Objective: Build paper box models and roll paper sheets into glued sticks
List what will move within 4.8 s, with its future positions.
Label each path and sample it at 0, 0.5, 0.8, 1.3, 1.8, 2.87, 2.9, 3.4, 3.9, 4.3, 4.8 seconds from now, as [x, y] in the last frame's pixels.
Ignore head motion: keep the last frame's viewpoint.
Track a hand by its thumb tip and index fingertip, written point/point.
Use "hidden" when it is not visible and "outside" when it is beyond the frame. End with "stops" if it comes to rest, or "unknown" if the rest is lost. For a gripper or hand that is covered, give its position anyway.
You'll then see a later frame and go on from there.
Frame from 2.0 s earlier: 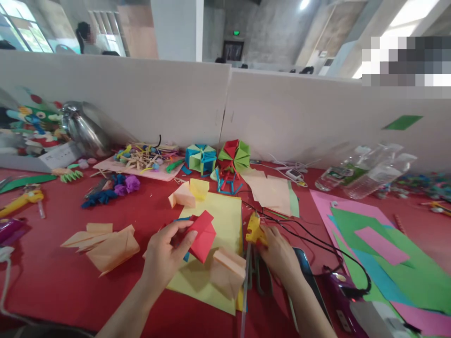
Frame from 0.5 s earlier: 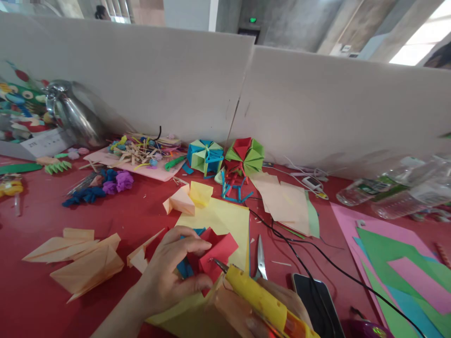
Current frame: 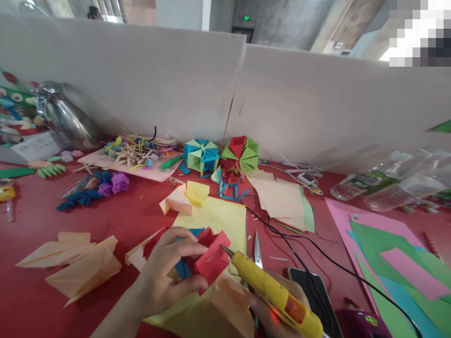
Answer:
yellow hot glue gun: [273, 293] [278, 253] [266, 250] [273, 272] [270, 249] stops
chain of red, blue and peach paper boxes: [190, 252] [184, 250] [182, 251] [182, 254] [178, 253] [177, 255] [177, 255] [186, 256] [192, 252] [192, 246] [195, 248]
peach folded paper box: [231, 304] [231, 304] [231, 304] [231, 304] [220, 316] [246, 333] [245, 333] [246, 327] [243, 325] stops
left hand: [205, 282]/[203, 251] [196, 256]/[192, 234] [194, 252]/[191, 235] [196, 253]/[193, 234] [195, 252]/[192, 230] [196, 254]/[194, 231] [197, 256]/[195, 232] [206, 299]/[212, 265] [206, 307]/[219, 273] [210, 311]/[223, 282] [211, 311]/[224, 287]
right hand: [250, 297]/[248, 298] [272, 253]/[277, 253] [269, 259]/[271, 249] [284, 288]/[281, 267] [237, 311]/[229, 289] [251, 299]/[238, 297] [251, 301]/[239, 296] [240, 283]/[242, 284] [242, 282]/[243, 289] [239, 278]/[241, 282] [237, 283]/[245, 269]

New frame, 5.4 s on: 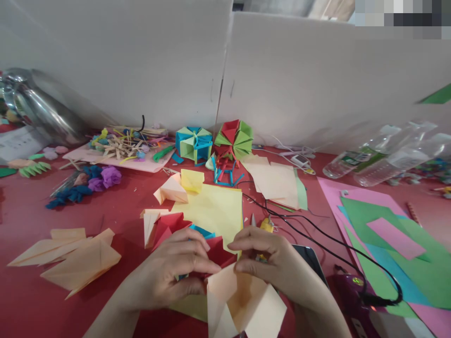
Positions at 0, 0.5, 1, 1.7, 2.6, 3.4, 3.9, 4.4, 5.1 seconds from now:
chain of red, blue and peach paper boxes: [192, 233] [187, 232] [180, 233] [189, 237] [178, 237] [156, 226] [156, 234] [154, 236] [146, 231]
peach folded paper box: [243, 300] [245, 306] [239, 306] [223, 308] [212, 319] [190, 263] [180, 284] [185, 286] [180, 262]
left hand: [210, 288]/[223, 273] [211, 294]/[224, 280] [211, 308]/[218, 269] [209, 268]/[213, 275] [202, 276]/[196, 283] [175, 238]/[170, 248] [176, 253]/[174, 260] [179, 251]/[174, 248] [169, 258]/[167, 259]
right hand: [233, 264]/[228, 252] [231, 272]/[232, 265] [233, 266]/[236, 265] [228, 270]/[228, 272] [214, 270]/[205, 280] [209, 263]/[204, 233] [203, 272]/[191, 248] [206, 262]/[198, 259] [207, 223]/[201, 217]

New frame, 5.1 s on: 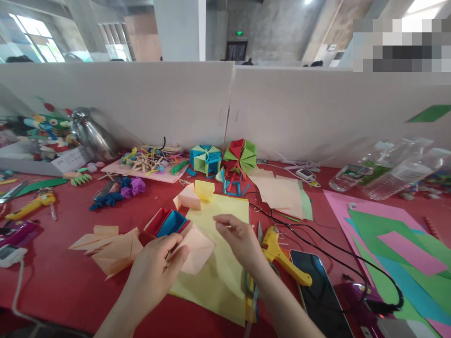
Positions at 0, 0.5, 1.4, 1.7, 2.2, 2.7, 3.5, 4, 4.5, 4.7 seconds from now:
yellow hot glue gun: [276, 252] [276, 252] [271, 245] [278, 234] [251, 284] [247, 283] [251, 274] [272, 238] [269, 253] [260, 234]
chain of red, blue and peach paper boxes: [170, 224] [161, 220] [168, 221] [166, 222] [169, 223] [171, 223] [167, 222] [161, 219] stops
peach folded paper box: [195, 251] [194, 248] [203, 243] [205, 241] [209, 248] [210, 248] [204, 242] [194, 233] stops
yellow folded paper box: [204, 191] [204, 189] [222, 232] stops
left hand: [188, 245]/[185, 248] [187, 240]/[184, 222] [195, 247]/[191, 229] [197, 251]/[195, 230] [204, 266]/[203, 240] [204, 270]/[206, 245] [197, 260]/[194, 237] [187, 247]/[183, 230] stops
right hand: [217, 221]/[212, 217] [203, 196]/[205, 193] [288, 265]/[278, 246] [283, 251]/[281, 235] [239, 295]/[237, 293] [237, 296]/[238, 292] [244, 282]/[247, 284] [284, 249]/[280, 232] [283, 256]/[272, 232] [241, 236]/[233, 225]

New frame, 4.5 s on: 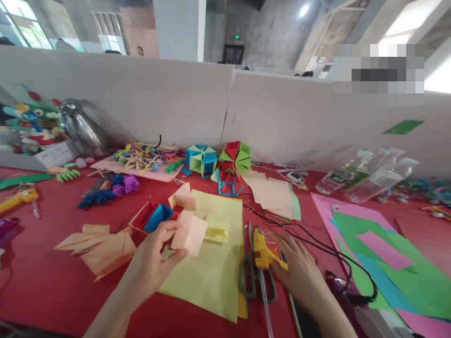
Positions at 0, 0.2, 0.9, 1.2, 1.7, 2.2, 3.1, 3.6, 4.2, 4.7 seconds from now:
chain of red, blue and peach paper boxes: [157, 219] [157, 219] [165, 225] [167, 227] [166, 226] [168, 227] stops
peach folded paper box: [190, 233] [191, 233] [202, 252] [200, 253] [200, 251] [198, 247] [197, 245] [198, 246] [195, 258] [198, 255]
yellow folded paper box: [218, 232] [219, 233] [215, 299] [216, 292] [213, 288] [208, 274] [208, 275] [209, 276] [209, 287] [202, 292]
left hand: [183, 244]/[180, 227] [184, 247]/[181, 228] [195, 270]/[196, 246] [197, 278]/[198, 245] [188, 269]/[197, 249] [187, 279]/[203, 253] [190, 280]/[208, 260] [194, 284]/[207, 275] [196, 279]/[200, 260] [192, 268]/[192, 275]
right hand: [275, 255]/[265, 232] [236, 235]/[228, 225] [228, 261]/[223, 266] [220, 250]/[215, 258] [219, 254]/[216, 256] [215, 244]/[212, 247] [209, 243]/[207, 245] [210, 244]/[207, 241] [210, 256]/[205, 259] [207, 264]/[203, 263]

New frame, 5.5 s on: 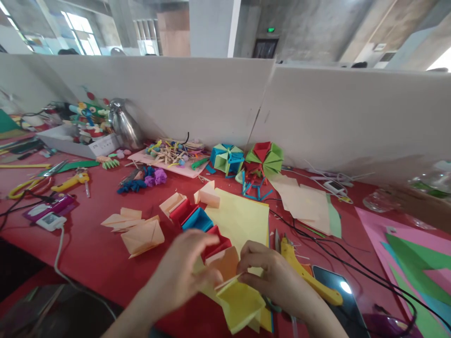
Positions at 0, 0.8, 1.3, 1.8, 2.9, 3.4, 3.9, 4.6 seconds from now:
yellow hot glue gun: [300, 268] [300, 268] [300, 268] [300, 268] [298, 263] [333, 317] [300, 321] [298, 315]
peach folded paper box: [224, 264] [232, 271] [233, 273] [221, 251] [213, 240] stops
yellow folded paper box: [240, 302] [254, 307] [251, 309] [238, 292] [232, 255] stops
left hand: [217, 266]/[217, 239] [198, 246]/[199, 218] [246, 336]/[238, 264] [223, 265]/[216, 279] [227, 259]/[228, 238] [233, 272]/[229, 237] [234, 276]/[230, 238] [232, 281]/[229, 241]
right hand: [240, 275]/[239, 281] [251, 279]/[251, 282] [249, 278]/[249, 283] [232, 261]/[233, 266] [318, 284]/[306, 261] [307, 322]/[302, 286] [283, 329]/[273, 319] [279, 318]/[283, 327]

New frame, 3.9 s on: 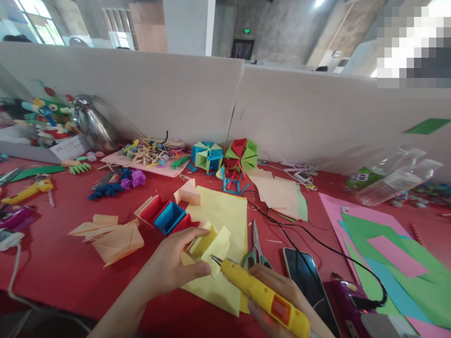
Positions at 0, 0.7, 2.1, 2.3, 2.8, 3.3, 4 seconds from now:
yellow hot glue gun: [262, 295] [262, 290] [272, 249] [269, 248] [269, 244] stops
chain of red, blue and peach paper boxes: [169, 218] [170, 218] [161, 213] [160, 213] [160, 214] [153, 211] [162, 215]
yellow folded paper box: [212, 248] [212, 248] [199, 235] [198, 237] [197, 242] [194, 230] [204, 234]
peach folded paper box: [187, 192] [187, 192] [187, 192] [187, 192] [188, 194] [232, 201] [243, 271]
left hand: [210, 266]/[208, 231] [209, 271]/[207, 234] [192, 249]/[190, 221] [193, 251]/[191, 223] [193, 262]/[190, 230] [189, 246]/[186, 220] [197, 249]/[196, 221]
right hand: [252, 305]/[244, 299] [250, 297]/[254, 304] [285, 260]/[281, 248] [278, 251]/[273, 233] [180, 189]/[179, 181] [242, 208]/[231, 199] [250, 261]/[240, 261]

